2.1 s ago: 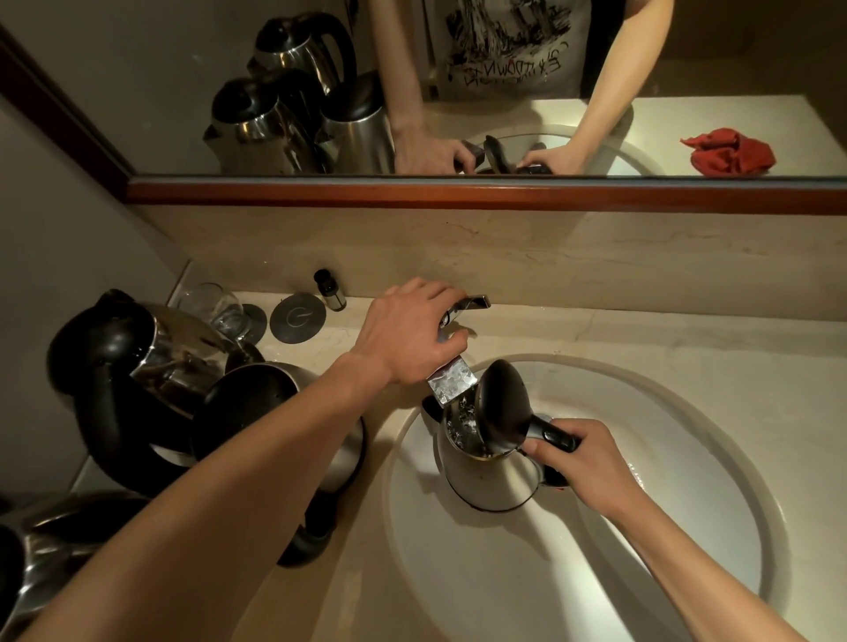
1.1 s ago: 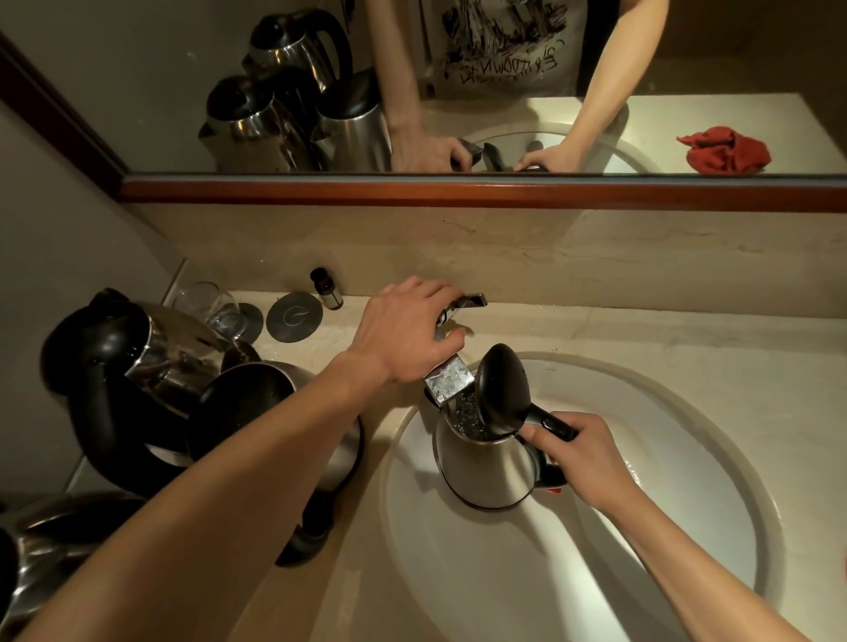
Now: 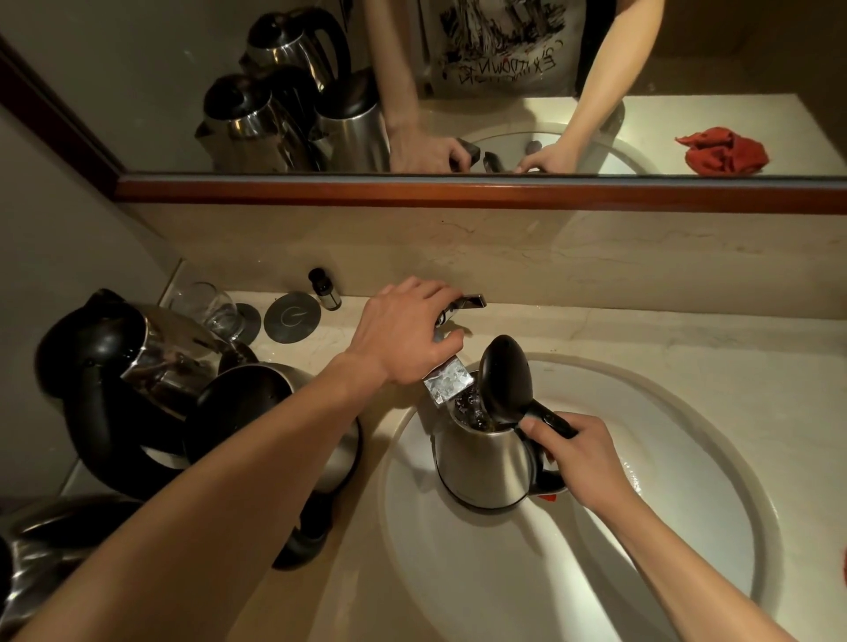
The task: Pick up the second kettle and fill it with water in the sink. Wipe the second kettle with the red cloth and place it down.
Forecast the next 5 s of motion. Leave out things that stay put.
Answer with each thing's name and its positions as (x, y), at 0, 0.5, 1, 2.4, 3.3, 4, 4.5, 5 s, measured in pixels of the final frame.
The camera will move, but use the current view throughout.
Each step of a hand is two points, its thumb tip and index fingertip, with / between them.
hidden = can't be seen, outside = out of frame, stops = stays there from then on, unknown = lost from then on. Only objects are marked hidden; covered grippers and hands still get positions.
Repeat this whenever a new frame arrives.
brushed steel kettle with black lid: (487, 438) (486, 440) (486, 442) (485, 441) (487, 442) (583, 461) outside hidden
left hand: (463, 327)/(456, 293) (461, 327)/(456, 292) (463, 327)/(456, 292) (464, 326)/(488, 280) (465, 335)/(467, 309) (545, 353)/(541, 279) outside unknown
right hand: (521, 422)/(560, 455) (520, 427)/(544, 452) (521, 428)/(547, 453) (520, 429)/(547, 452) (520, 433)/(544, 455) (649, 475)/(677, 514) outside unknown

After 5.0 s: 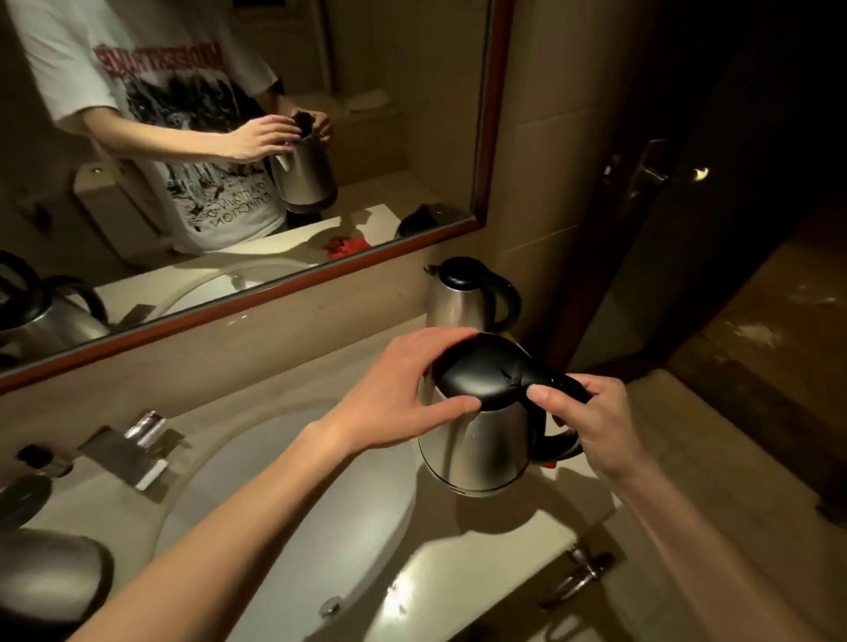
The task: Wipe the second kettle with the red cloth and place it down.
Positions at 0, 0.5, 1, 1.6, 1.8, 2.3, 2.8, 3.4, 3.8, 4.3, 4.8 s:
brushed steel kettle with black lid: (482, 417) (571, 417) (583, 451) (578, 431) (562, 400) (542, 382) (532, 387) (514, 415) (510, 402) (505, 397) (489, 399)
red cloth: (472, 447) (472, 447) (477, 433) (540, 414) (562, 429) (525, 444) (493, 440) (536, 374) (503, 385) (453, 466) (472, 508)
left hand: (481, 396)/(483, 327) (494, 430)/(470, 393) (476, 445)/(469, 419) (550, 411)/(535, 378) (623, 464)/(613, 422) (557, 472)/(551, 435) (496, 447)/(468, 408) (575, 377)/(577, 346) (557, 396)/(554, 359) (471, 438)/(461, 416) (514, 415)/(461, 359)
right hand: (525, 389)/(555, 419) (652, 397)/(670, 424) (667, 438)/(693, 475) (657, 425)/(682, 459) (633, 409)/(650, 443) (616, 386)/(635, 420) (599, 381)/(604, 432) (582, 367)/(567, 411) (559, 375)/(554, 412) (553, 363)/(560, 392) (534, 361)/(537, 390)

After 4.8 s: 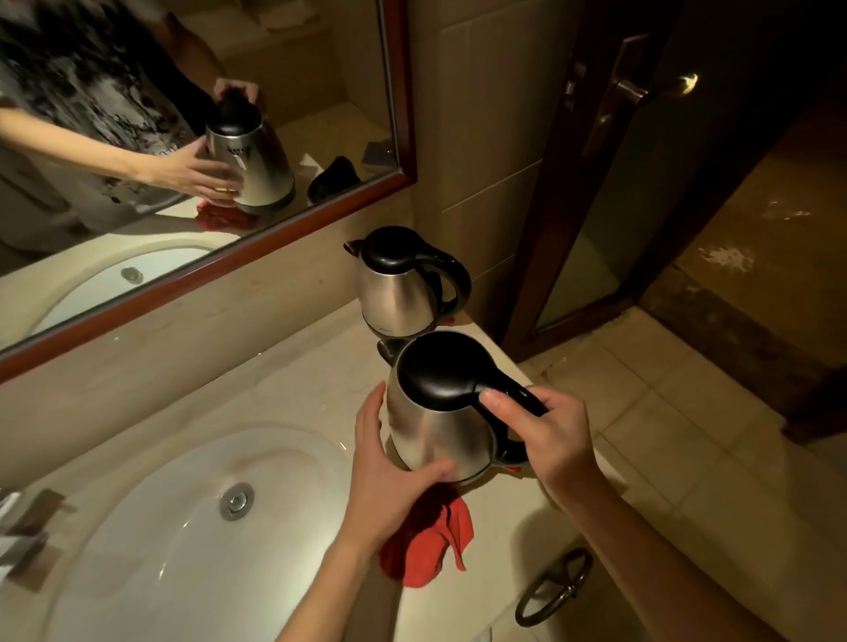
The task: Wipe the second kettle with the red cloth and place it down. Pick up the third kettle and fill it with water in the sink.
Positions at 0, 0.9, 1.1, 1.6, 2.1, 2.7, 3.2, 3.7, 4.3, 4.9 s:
brushed steel kettle with black lid: (445, 404) (342, 345) (334, 342) (332, 340) (335, 349) stops
left hand: (463, 464)/(394, 382) (341, 349)/(279, 293) (332, 350)/(270, 294) (329, 353)/(275, 305) (206, 502)/(170, 469) outside outside outside outside outside
right hand: (484, 394)/(494, 422) (342, 319)/(360, 343) (334, 323)/(360, 350) (332, 334)/(355, 342) (273, 484)/(299, 429) outside outside outside outside outside

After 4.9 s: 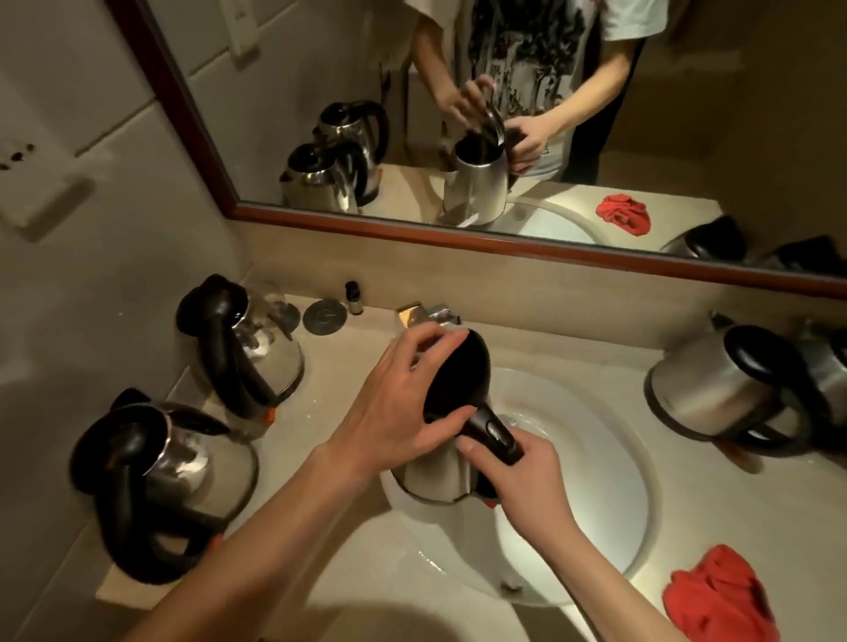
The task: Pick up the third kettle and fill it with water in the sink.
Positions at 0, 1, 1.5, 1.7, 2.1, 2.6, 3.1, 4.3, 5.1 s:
left hand: (469, 408)/(462, 329) (455, 319)/(455, 319) (467, 308)/(465, 310) stops
right hand: (460, 441)/(489, 470) (476, 425)/(501, 448) (474, 423)/(499, 448) (475, 422)/(498, 445) (474, 429)/(498, 448) (478, 420)/(495, 443) stops

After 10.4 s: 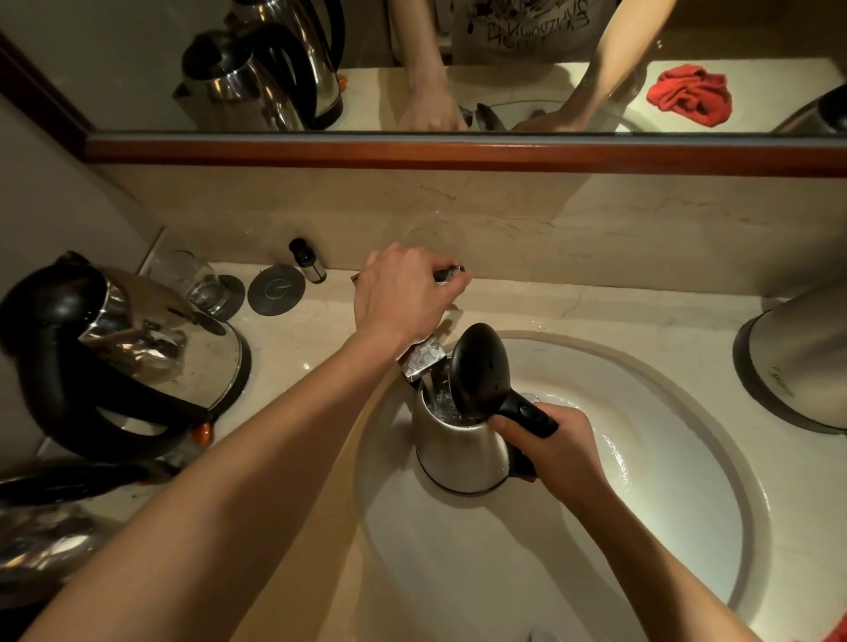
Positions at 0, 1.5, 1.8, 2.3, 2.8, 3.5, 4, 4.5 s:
right hand: (494, 420)/(521, 448) (492, 416)/(517, 431) stops

